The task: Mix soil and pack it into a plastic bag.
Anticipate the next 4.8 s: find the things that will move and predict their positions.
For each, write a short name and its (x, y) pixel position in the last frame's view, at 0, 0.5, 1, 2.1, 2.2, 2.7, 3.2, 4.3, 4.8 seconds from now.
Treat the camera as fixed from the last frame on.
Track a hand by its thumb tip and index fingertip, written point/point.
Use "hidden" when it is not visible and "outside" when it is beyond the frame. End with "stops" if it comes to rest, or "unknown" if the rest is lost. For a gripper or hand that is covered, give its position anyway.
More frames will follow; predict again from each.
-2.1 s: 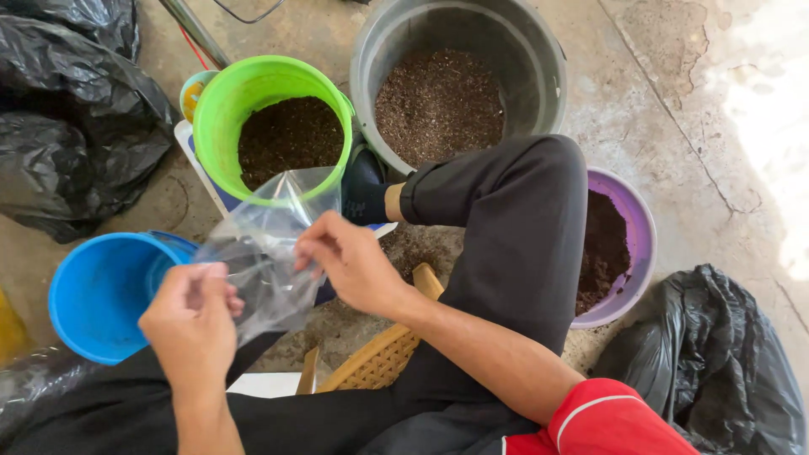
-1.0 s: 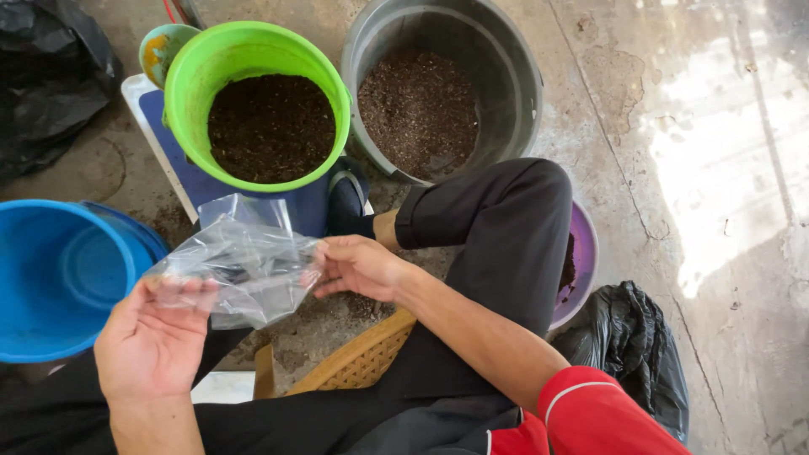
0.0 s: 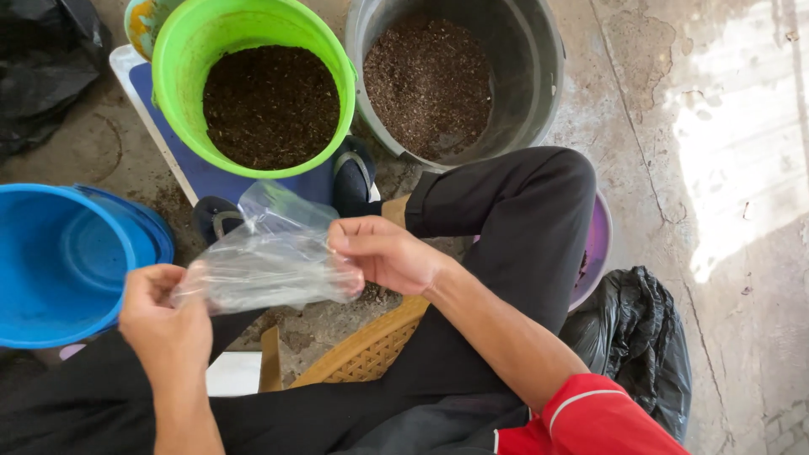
clear plastic bag: (268, 255) (291, 268) (313, 291) (363, 309) (365, 321) (355, 285) (528, 237) (504, 256) (483, 269)
blue plastic bucket: (57, 265) (57, 265) (57, 265) (34, 272) (60, 272) outside (214, 247) (194, 231) (204, 213)
left hand: (201, 268)/(182, 278) (234, 292)/(218, 292) (260, 294)/(240, 292) (101, 292)/(133, 292) (130, 285)/(146, 271) (20, 327)/(19, 321) (161, 297)/(160, 291) (119, 248)/(99, 263) (125, 231)/(106, 241)
right hand: (339, 235)/(347, 257) (310, 341)/(282, 317) (334, 336)/(294, 255) (401, 417)/(376, 292) (409, 415)/(387, 292) (409, 402)/(403, 243) (539, 366)/(642, 188) (523, 380)/(612, 202) (513, 389)/(603, 208)

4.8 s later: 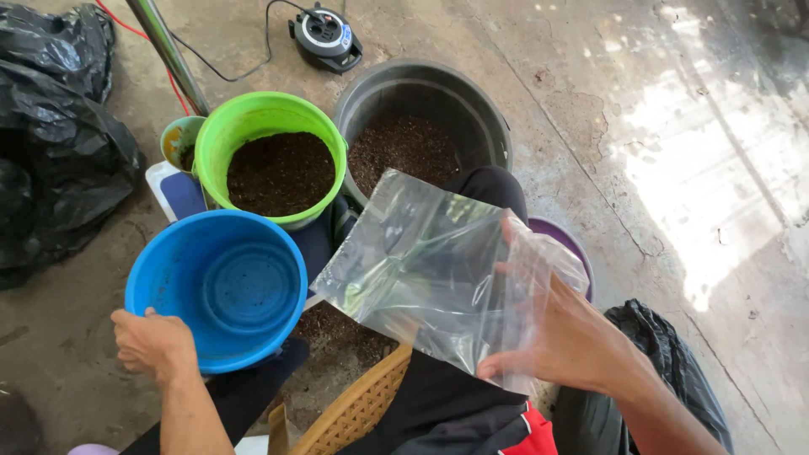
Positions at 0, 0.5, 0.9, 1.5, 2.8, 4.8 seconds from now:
clear plastic bag: (436, 276) (456, 282) (268, 301) (234, 296) (238, 292) (242, 283)
left hand: (151, 311)/(134, 322) (144, 298)/(91, 312) (274, 365)/(224, 341) (182, 336)/(171, 348) (195, 322)/(187, 330) (223, 305)/(197, 312)
right hand: (478, 372)/(515, 214) (486, 381)/(517, 224) (284, 384)/(210, 302) (231, 348)/(214, 327) (168, 190)/(165, 173) unknown

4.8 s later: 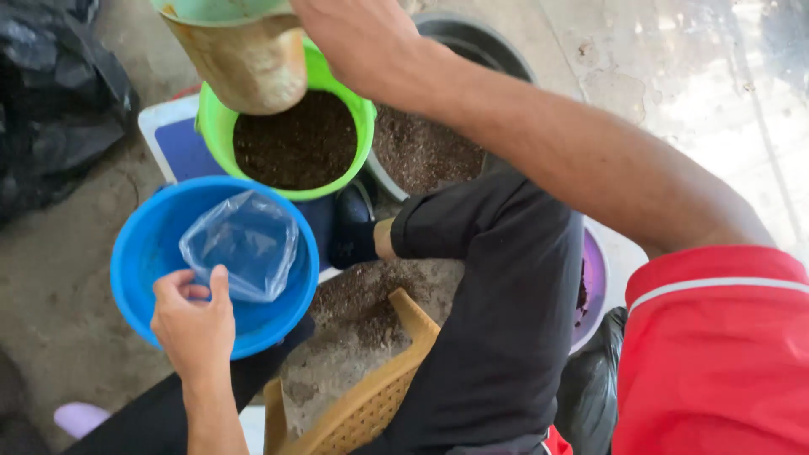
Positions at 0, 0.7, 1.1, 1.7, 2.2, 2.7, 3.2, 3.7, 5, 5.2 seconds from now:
clear plastic bag: (240, 248) (263, 236) (263, 236) (263, 236) (263, 236) (263, 236) (216, 247) (221, 238) (214, 214) (215, 219)
stained pale green scoop with handle: hidden (328, 68) (296, 99) (317, 128) (314, 119) (301, 94) (294, 125) (294, 125) (311, 101) (299, 98)
left hand: (219, 271)/(189, 276) (211, 131)/(178, 125) (216, 129)/(200, 124) (228, 130)/(207, 114) (222, 123)/(205, 111) (183, 198)/(168, 176) (170, 255)/(159, 242) (170, 260)/(162, 238) (164, 255)/(157, 236) (164, 255)/(153, 236)

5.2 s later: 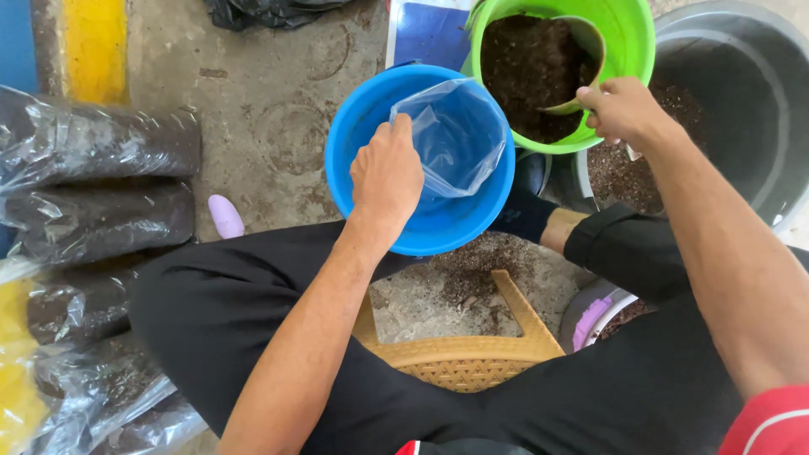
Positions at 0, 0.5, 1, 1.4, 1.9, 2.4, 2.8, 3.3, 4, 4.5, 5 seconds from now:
clear plastic bag: (450, 139) (449, 145) (449, 148) (442, 148) (435, 151) (436, 157) (438, 166) (433, 175) (435, 183) (528, 123) (528, 123)
stained pale green scoop with handle: (566, 66) (576, 70) (607, 69) (550, 94) (522, 93) (486, 95) (474, 97) (469, 101) (462, 105) (583, 46) (533, 79)
left hand: (403, 148)/(402, 126) (406, 145)/(401, 116) (407, 143)/(403, 102) (409, 146)/(400, 100) (408, 146)/(399, 99) (410, 144)/(394, 100) (412, 144)/(390, 91) (405, 144)/(384, 92) (419, 155)/(413, 135) (509, 31)/(490, 4) (506, 40)/(507, 27)
right hand: (578, 96)/(587, 116) (607, 117)/(595, 125) (641, 157)/(620, 142) (585, 188)/(580, 174) (546, 193)/(564, 154) (509, 204)/(520, 164) (514, 199)/(510, 157) (513, 188)/(504, 150) (524, 196)/(523, 158) (655, 92)/(650, 69) (603, 86)/(593, 75)

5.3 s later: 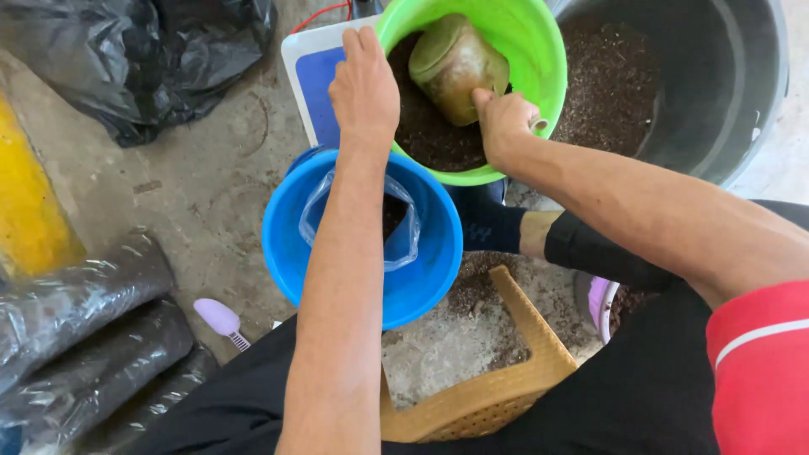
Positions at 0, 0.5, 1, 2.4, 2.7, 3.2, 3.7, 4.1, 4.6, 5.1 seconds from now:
clear plastic bag: (392, 221) (392, 221) (392, 221) (302, 218) (300, 221) (289, 223) (290, 227) (294, 229) (303, 230) (323, 240)
stained pale green scoop with handle: (458, 70) (466, 83) (467, 90) (400, 145) (331, 193) (312, 196) (312, 168) (315, 170) (299, 183) (301, 192)
right hand: (507, 126)/(497, 102) (499, 135)/(502, 122) (509, 110)/(533, 108) (478, 206)/(505, 248) (403, 258)/(412, 266) (382, 270)/(377, 239) (383, 256)/(405, 219) (389, 254)/(416, 220) (375, 259)/(403, 237) (375, 261)/(394, 242)

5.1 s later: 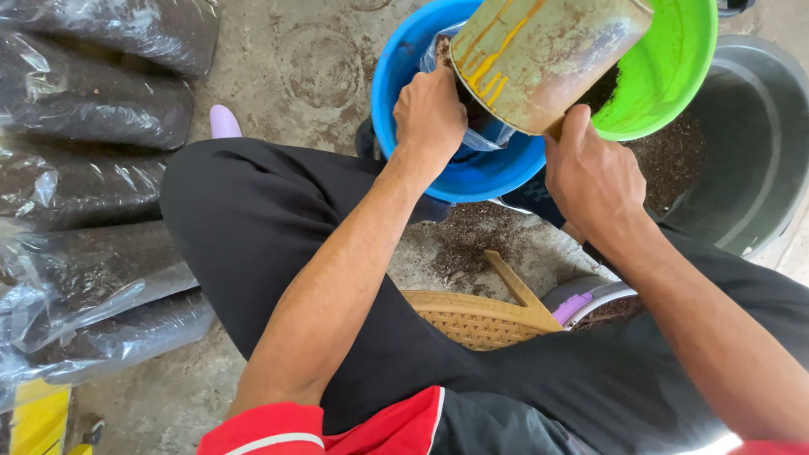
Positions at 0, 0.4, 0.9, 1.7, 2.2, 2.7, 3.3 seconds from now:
clear plastic bag: (478, 120) (475, 125) (478, 84) (482, 101) (482, 99) (492, 96) (502, 91)
stained pale green scoop with handle: (549, 53) (540, 59) (642, 32) (576, 39) (598, 50) (603, 52) (594, 51)
left hand: (452, 98)/(453, 57) (453, 96)/(456, 45) (469, 89)/(444, 54) (474, 75)/(458, 59) (435, 71)/(443, 30) (433, 81)/(450, 43) (512, 123)/(502, 89)
right hand: (542, 142)/(574, 134) (535, 147)/(569, 142) (562, 87)/(663, 60) (528, 96)/(554, 88) (552, 94)/(572, 86) (551, 101)/(572, 93) (525, 86)/(575, 79)

